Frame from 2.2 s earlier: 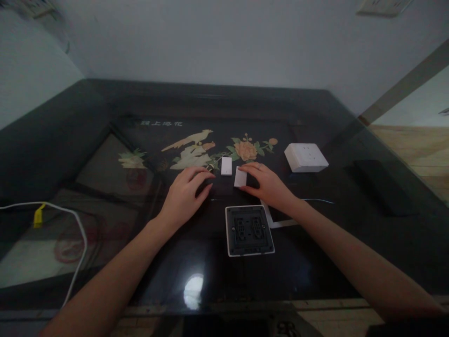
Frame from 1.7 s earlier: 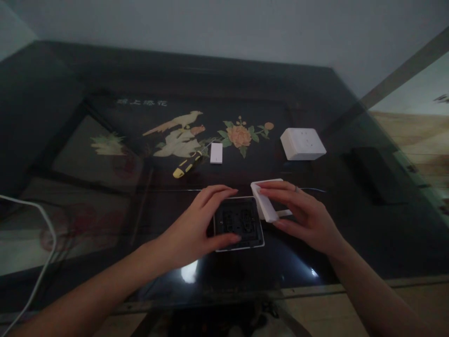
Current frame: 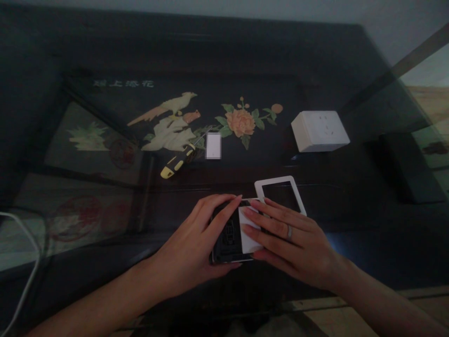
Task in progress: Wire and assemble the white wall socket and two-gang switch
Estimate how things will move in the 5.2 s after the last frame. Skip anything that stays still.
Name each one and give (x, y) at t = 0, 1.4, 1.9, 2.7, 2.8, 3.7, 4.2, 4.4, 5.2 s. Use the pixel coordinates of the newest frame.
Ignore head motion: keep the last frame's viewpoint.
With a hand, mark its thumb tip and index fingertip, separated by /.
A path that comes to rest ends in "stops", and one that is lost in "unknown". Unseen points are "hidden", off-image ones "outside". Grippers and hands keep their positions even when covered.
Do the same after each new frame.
right hand: (256, 248)/(244, 230) (254, 251)/(244, 231) (267, 240)/(253, 216) (261, 254)/(246, 224) (268, 247)/(254, 213) (277, 217)/(258, 205) (277, 215)/(256, 205) (278, 217)/(258, 205) (274, 226)/(254, 213)

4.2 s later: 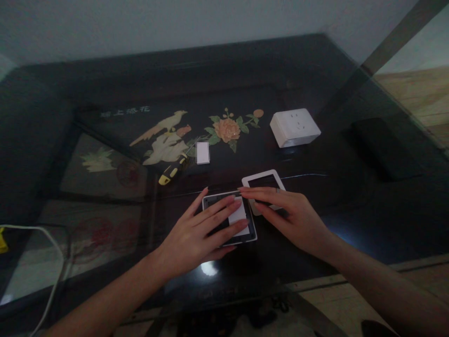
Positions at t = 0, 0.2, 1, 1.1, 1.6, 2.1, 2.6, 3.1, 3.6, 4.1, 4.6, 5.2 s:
white switch rocker: (203, 153) (203, 153) (203, 154) (203, 159) (217, 223) stops
left hand: (229, 239)/(246, 223) (235, 261)/(245, 220) (207, 164)/(205, 141) (209, 173)/(204, 145) (224, 241)/(218, 205) (224, 232)/(224, 205) (222, 225)/(224, 208) (220, 220)/(223, 207) (221, 218)/(224, 207) (220, 219)/(224, 207) (217, 232)/(218, 206) (220, 236)/(222, 204)
right hand: (258, 203)/(239, 196) (258, 203)/(239, 195) (255, 211)/(235, 202) (254, 214)/(235, 202) (243, 222)/(229, 203) (245, 219)/(230, 202) (244, 218)/(230, 201) (245, 218)/(230, 201) (245, 216)/(228, 201) (244, 216)/(228, 201) (243, 222)/(225, 200) (239, 227)/(221, 199)

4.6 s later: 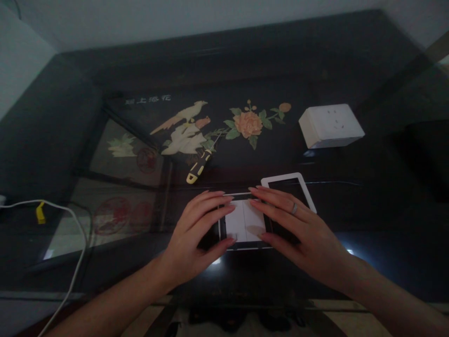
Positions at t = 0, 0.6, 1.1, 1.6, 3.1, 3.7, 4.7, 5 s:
white switch rocker: (254, 220) (253, 220) (248, 212) stops
switch base box with dark mechanism: (245, 221) (244, 221) (244, 222) (244, 219) (236, 220) (233, 218) (240, 218) (241, 215)
white square switch frame: (288, 195) (288, 195) (287, 196) (285, 196) (282, 194) (247, 208) (244, 214) (249, 215)
left hand: (232, 234)/(236, 208) (235, 239)/(241, 206) (232, 234)/(238, 208) (232, 238)/(234, 192) (240, 252)/(228, 192) (236, 249)/(213, 181) (228, 245)/(226, 189) (230, 242)/(229, 186)
right hand: (262, 229)/(245, 203) (257, 233)/(241, 201) (287, 209)/(280, 172) (296, 214)/(287, 167) (314, 185)/(298, 156) (283, 209)/(264, 172) (257, 241)/(243, 194) (260, 241)/(250, 194)

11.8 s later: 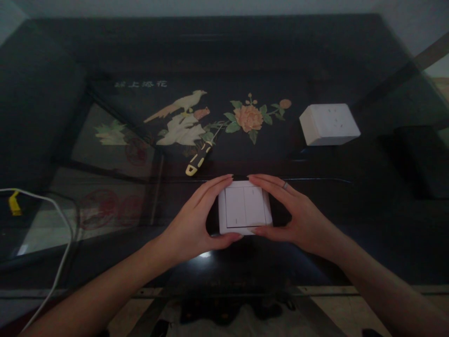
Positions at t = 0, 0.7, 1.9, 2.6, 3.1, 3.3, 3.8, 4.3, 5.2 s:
white switch rocker: (255, 206) (256, 204) (258, 241) (259, 239) (259, 239) (264, 228) (257, 193) (257, 195) (259, 225)
white switch rocker: (236, 207) (236, 205) (231, 241) (234, 239) (235, 237) (240, 227) (235, 194) (236, 196) (234, 224)
switch base box with dark mechanism: (245, 208) (246, 209) (245, 208) (252, 225) (249, 210) (252, 208) (247, 199) (247, 200) (248, 207)
white square switch frame: (245, 207) (246, 206) (245, 236) (252, 250) (248, 236) (252, 227) (247, 195) (247, 197) (247, 223)
left hand: (238, 234)/(235, 181) (235, 236)/(234, 179) (216, 224)/(232, 182) (218, 249)/(234, 200) (220, 213)/(233, 193) (223, 217)/(229, 176) (230, 212)/(223, 167) (232, 217)/(227, 173) (221, 213)/(224, 175)
right hand: (253, 226)/(246, 181) (258, 238)/(249, 180) (271, 232)/(263, 180) (283, 260)/(269, 213) (271, 216)/(268, 208) (272, 198)/(262, 192) (266, 221)/(260, 167) (261, 224)/(259, 170) (270, 215)/(267, 192)

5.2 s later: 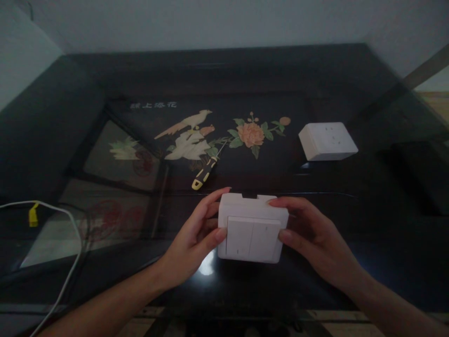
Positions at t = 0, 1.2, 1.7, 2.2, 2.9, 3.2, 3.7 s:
white switch rocker: (264, 241) (353, 180) (351, 178) (347, 175) (337, 170) stops
white switch rocker: (239, 239) (331, 181) (334, 177) (329, 175) (320, 169) (323, 168) (324, 169)
switch base box with dark mechanism: (253, 222) (339, 183) (340, 181) (335, 179) (327, 173) (328, 172) (331, 173)
white square switch frame: (252, 238) (341, 181) (342, 178) (337, 176) (329, 170) stops
left hand: (226, 228)/(229, 190) (326, 207)/(315, 158) (328, 199)/(321, 165) (326, 197)/(320, 153) (315, 191)/(309, 150) (316, 190)/(313, 152) (322, 192)/(314, 153)
right hand: (273, 230)/(270, 208) (375, 176)/(351, 161) (363, 173)/(352, 164) (354, 158)/(348, 148) (345, 160)/(339, 146) (348, 159)/(341, 144) (350, 160)/(342, 145)

